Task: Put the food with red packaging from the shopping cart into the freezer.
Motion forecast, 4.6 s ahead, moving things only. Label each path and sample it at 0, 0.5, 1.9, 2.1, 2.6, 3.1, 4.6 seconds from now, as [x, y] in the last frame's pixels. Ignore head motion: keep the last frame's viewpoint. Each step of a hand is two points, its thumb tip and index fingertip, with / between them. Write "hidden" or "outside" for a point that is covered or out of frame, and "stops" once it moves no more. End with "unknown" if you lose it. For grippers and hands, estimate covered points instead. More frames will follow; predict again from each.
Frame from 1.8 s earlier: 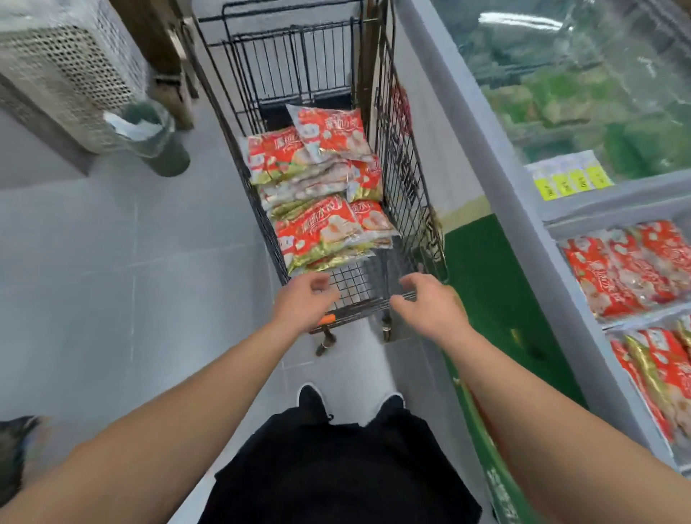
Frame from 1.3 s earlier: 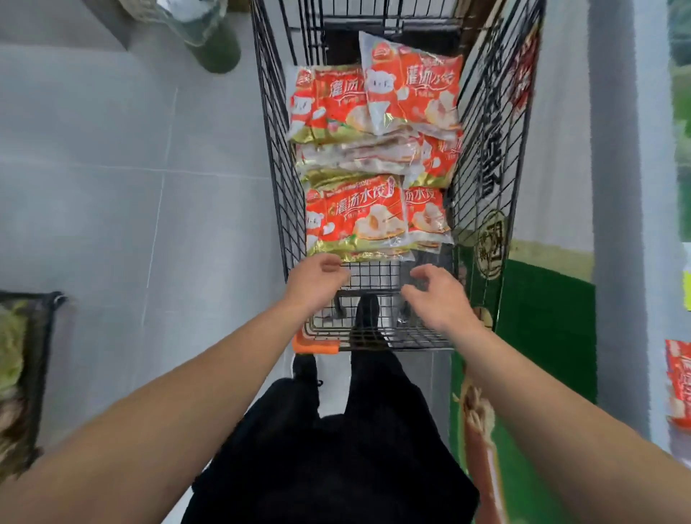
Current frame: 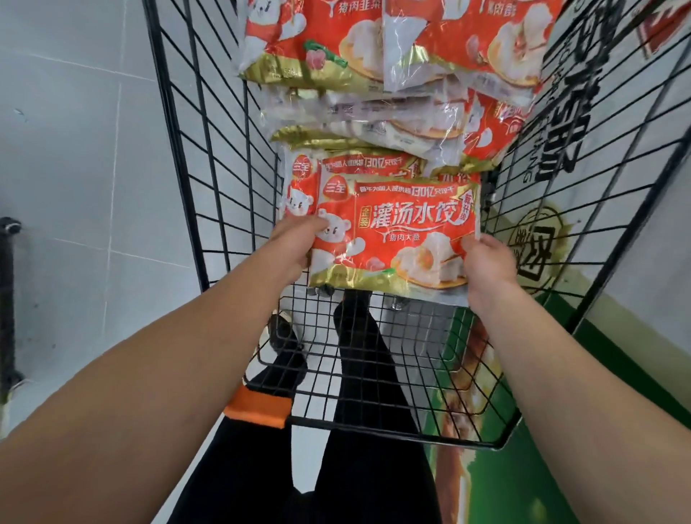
red dumpling bag with gold trim: [393, 236] [377, 357] outside outside outside outside outside
left hand: [327, 228]/[328, 221] [287, 345]/[286, 342] outside outside outside outside outside
right hand: [461, 240]/[451, 241] [474, 393]/[453, 399] outside outside outside outside outside

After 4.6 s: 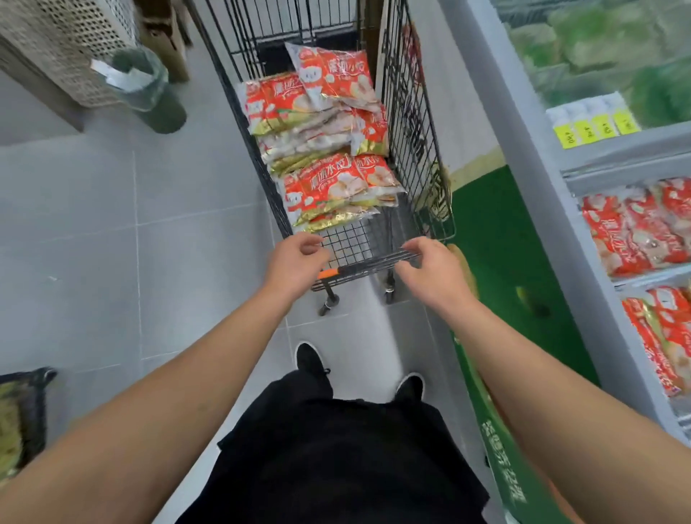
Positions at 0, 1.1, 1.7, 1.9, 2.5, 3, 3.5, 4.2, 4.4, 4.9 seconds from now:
red dumpling bag with gold trim: [324, 189] [325, 193] [359, 228] [357, 230] [358, 210] [408, 251] [566, 358] [680, 376] [683, 358] [681, 340]
left hand: [326, 248]/[323, 237] [321, 189]/[309, 187] [312, 213]/[305, 213] [327, 230]/[327, 225] [322, 190]/[315, 200] [352, 217]/[347, 218] [546, 307]/[537, 305] outside outside outside
right hand: [402, 260]/[405, 244] [350, 166]/[357, 167] [384, 199]/[380, 197] [386, 202]/[382, 199] [392, 187]/[386, 185] [471, 266]/[469, 261] [674, 448]/[679, 444] outside outside outside

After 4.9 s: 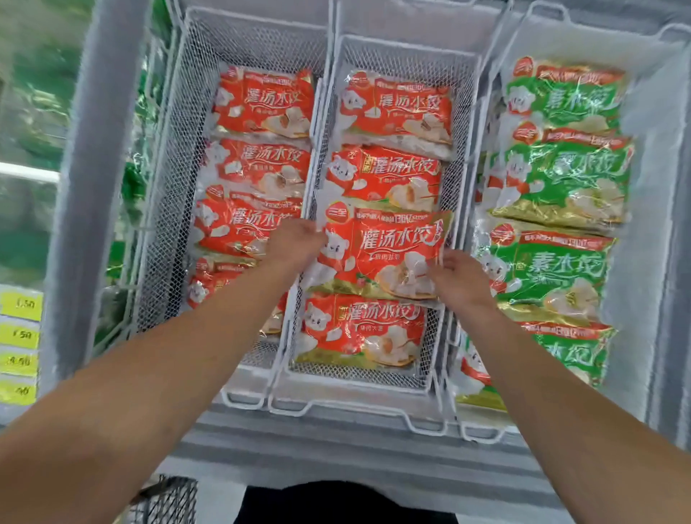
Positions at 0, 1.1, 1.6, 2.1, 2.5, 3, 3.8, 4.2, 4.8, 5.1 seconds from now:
red dumpling bag with white trim: [69, 464] [69, 464] [69, 464] [69, 464] [69, 464] [69, 464] [92, 480] [97, 499] outside outside
left hand: [322, 237]/[321, 242] [284, 502]/[270, 470] outside outside outside outside outside outside outside outside
right hand: [428, 261]/[428, 261] [372, 478]/[366, 426] outside outside outside outside/[55, 517] [55, 463]/[58, 452] [78, 467]/[86, 459] outside outside

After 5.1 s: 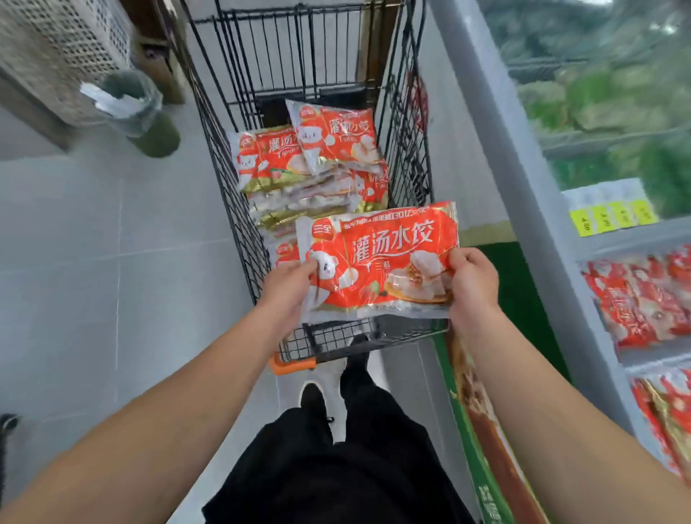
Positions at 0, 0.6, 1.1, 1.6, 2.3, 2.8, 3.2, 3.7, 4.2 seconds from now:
red dumpling bag with white trim: [378, 263] [653, 384] outside outside outside outside stops
left hand: [320, 267]/[326, 268] [594, 343]/[603, 364] outside outside outside outside outside outside [407, 342]/[384, 298]
right hand: [451, 257]/[445, 262] outside outside outside outside outside outside outside [484, 365]/[492, 324]

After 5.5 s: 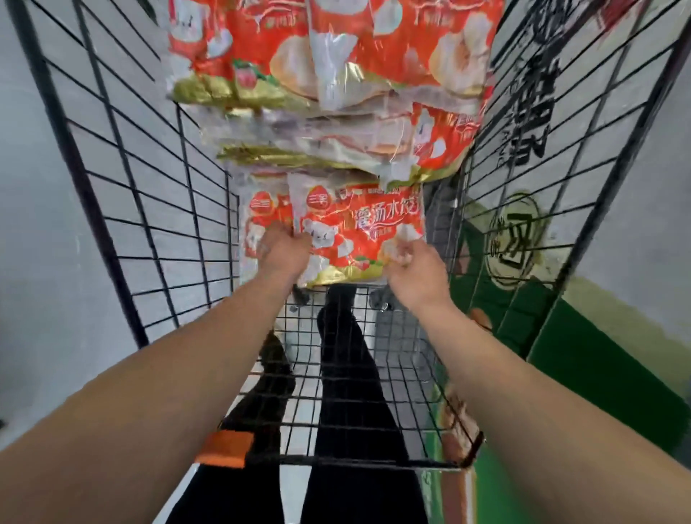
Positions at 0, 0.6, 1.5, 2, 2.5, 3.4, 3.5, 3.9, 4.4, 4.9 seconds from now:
red dumpling bag with gold trim: [356, 230] [330, 237] [364, 400] outside outside outside outside outside stops
left hand: [307, 233]/[299, 234] [263, 231]/[264, 237] [209, 396]/[216, 379] outside outside outside outside outside outside outside
right hand: [389, 262]/[400, 246] [391, 223]/[380, 231] [489, 517]/[458, 496] outside outside outside outside outside outside outside

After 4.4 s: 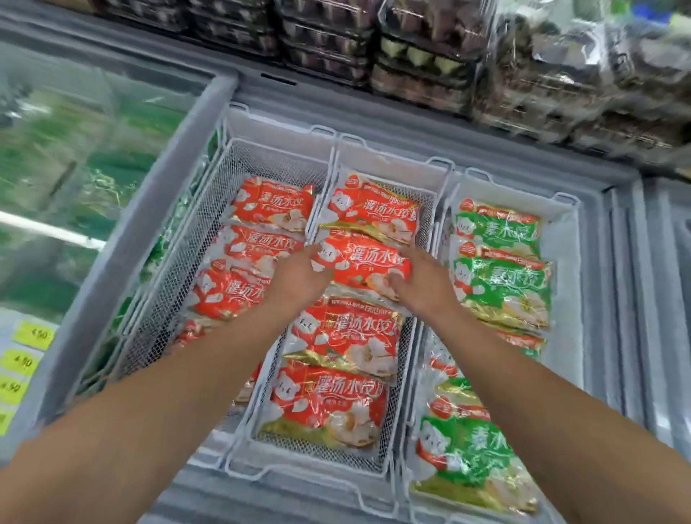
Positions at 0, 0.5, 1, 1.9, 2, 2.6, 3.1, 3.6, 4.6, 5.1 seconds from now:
left hand: [332, 267]/[318, 245] [291, 512]/[271, 471] outside outside outside outside outside outside outside outside
right hand: [389, 275]/[399, 251] [341, 496]/[340, 434] outside outside outside outside outside outside outside outside

